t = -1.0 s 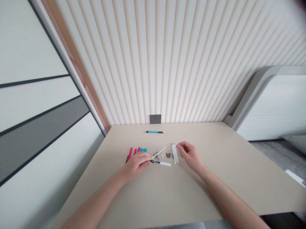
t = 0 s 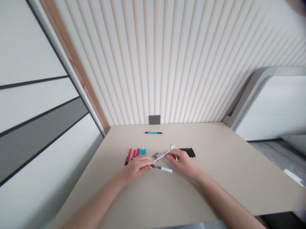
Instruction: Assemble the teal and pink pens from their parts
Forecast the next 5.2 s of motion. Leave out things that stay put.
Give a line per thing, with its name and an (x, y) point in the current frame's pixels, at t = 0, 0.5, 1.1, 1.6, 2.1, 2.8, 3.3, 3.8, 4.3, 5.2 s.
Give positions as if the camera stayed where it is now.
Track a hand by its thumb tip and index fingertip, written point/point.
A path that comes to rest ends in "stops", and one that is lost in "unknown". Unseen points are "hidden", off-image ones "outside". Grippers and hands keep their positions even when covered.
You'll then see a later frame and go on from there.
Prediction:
white pen barrel with black clip: (162, 169) (163, 171) (162, 169) (161, 169) (161, 169) (161, 169) (161, 168) (160, 168) (155, 165) (144, 148)
thin white ink refill: (163, 156) (175, 148) (174, 154) hidden hidden hidden hidden hidden hidden hidden
left hand: (151, 168)/(156, 166) (152, 171)/(157, 170) (151, 169)/(155, 169) (151, 169)/(154, 168) (150, 169)/(153, 168) (150, 169)/(153, 168) (150, 168)/(153, 168) (150, 168)/(153, 168) (148, 164)/(152, 162) (135, 150)/(137, 148)
right hand: (168, 156)/(165, 158) (179, 142)/(174, 147) (178, 150)/(176, 149) (174, 160)/(173, 161) (175, 163)/(170, 163) (176, 164)/(171, 162) (174, 167)/(172, 160) (173, 163)/(172, 157) (162, 170)/(158, 171) (167, 158)/(164, 159)

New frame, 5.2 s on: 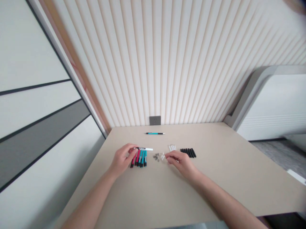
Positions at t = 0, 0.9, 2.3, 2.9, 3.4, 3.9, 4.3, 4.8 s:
white pen barrel with black clip: (145, 149) (124, 142) (128, 158) (131, 158) (130, 161) hidden hidden hidden
teal pen barrel with black clip: (153, 134) (153, 134) (153, 134) (153, 134) (153, 134) (154, 132) (156, 149) (155, 148)
left hand: (136, 151)/(138, 149) (122, 147)/(122, 144) (125, 168)/(126, 159) (130, 168)/(133, 164) (134, 146)/(136, 144) (138, 148)/(140, 141) (146, 151)/(148, 149) (145, 152)/(147, 150)
right hand: (168, 158)/(165, 159) (165, 161)/(164, 159) (177, 151)/(173, 151) (176, 151)/(172, 151) (167, 139)/(166, 138) (162, 135)/(162, 131) (170, 151)/(168, 150) (171, 149)/(168, 152)

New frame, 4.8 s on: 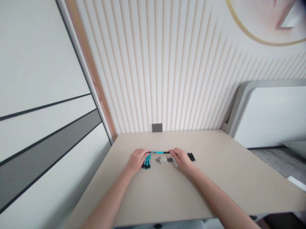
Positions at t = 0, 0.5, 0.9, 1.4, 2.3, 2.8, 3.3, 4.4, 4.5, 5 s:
teal pen barrel with black clip: (158, 152) (160, 153) (159, 152) (158, 153) (157, 152) (157, 153) (157, 153) (153, 147) stops
right hand: (172, 152)/(170, 156) (174, 150)/(174, 156) (173, 151)/(172, 155) (173, 152)/(171, 154) (171, 154)/(169, 151) (172, 152)/(170, 154) (172, 152)/(170, 153) (169, 154)/(167, 155) (168, 155)/(166, 156) (163, 159)/(159, 155)

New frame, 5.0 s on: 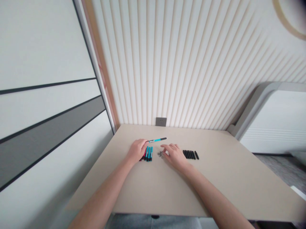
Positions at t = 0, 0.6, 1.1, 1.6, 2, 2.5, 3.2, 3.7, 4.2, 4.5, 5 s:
teal pen barrel with black clip: (155, 140) (155, 141) (157, 144) (160, 148) (161, 148) (160, 147) (160, 149) (160, 150) (158, 146) (155, 140) (159, 148)
black pen grip with white refill: hidden hidden hidden hidden hidden hidden hidden (172, 152) (174, 150) (171, 156) (167, 163)
left hand: (147, 143)/(149, 144) (148, 144)/(149, 145) (150, 145)/(151, 145) (152, 147)/(154, 148) (152, 148)/(151, 154) (152, 147)/(153, 150) (152, 148)/(153, 150) (153, 149)/(153, 151) (151, 146)/(152, 148) (148, 144)/(150, 144) (152, 150)/(152, 152)
right hand: (165, 153)/(161, 148) (164, 154)/(159, 150) (173, 149)/(169, 146) (172, 150)/(170, 155) (172, 150)/(172, 152) (171, 151)/(171, 148) (170, 152)/(168, 149) (169, 153)/(167, 149) (173, 151)/(171, 152) (172, 158)/(170, 158) (169, 156)/(168, 153)

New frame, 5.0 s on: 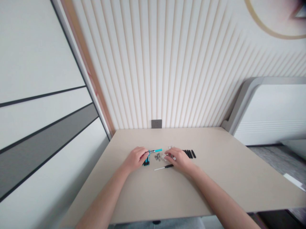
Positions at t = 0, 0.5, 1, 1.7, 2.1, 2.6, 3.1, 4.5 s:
teal pen barrel with black clip: (155, 151) (157, 155) (157, 157) (155, 155) (154, 154) (150, 147) (132, 145) (130, 153)
left hand: (148, 154)/(149, 156) (152, 157)/(151, 159) (152, 156)/(150, 161) (150, 150)/(149, 157) (148, 149)/(148, 155) (143, 146)/(145, 148) (130, 149)/(131, 146) (127, 158)/(130, 156)
right hand: (166, 158)/(165, 156) (164, 158)/(161, 156) (162, 161)/(159, 159) (161, 161)/(158, 159) (163, 157)/(160, 158) (167, 155)/(165, 156) (164, 162)/(162, 164) (166, 162)/(167, 166)

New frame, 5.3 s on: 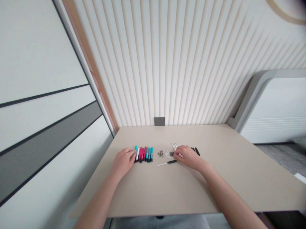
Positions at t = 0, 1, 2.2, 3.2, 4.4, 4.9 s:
left hand: (134, 154)/(137, 154) (137, 163)/(140, 156) (139, 162)/(143, 156) (141, 161)/(144, 155) (147, 162)/(150, 156) (149, 162)/(153, 158)
right hand: (176, 155)/(176, 160) (173, 154)/(172, 156) (169, 156)/(168, 157) (170, 157)/(171, 160) (170, 159)/(169, 162) (168, 156)/(166, 156)

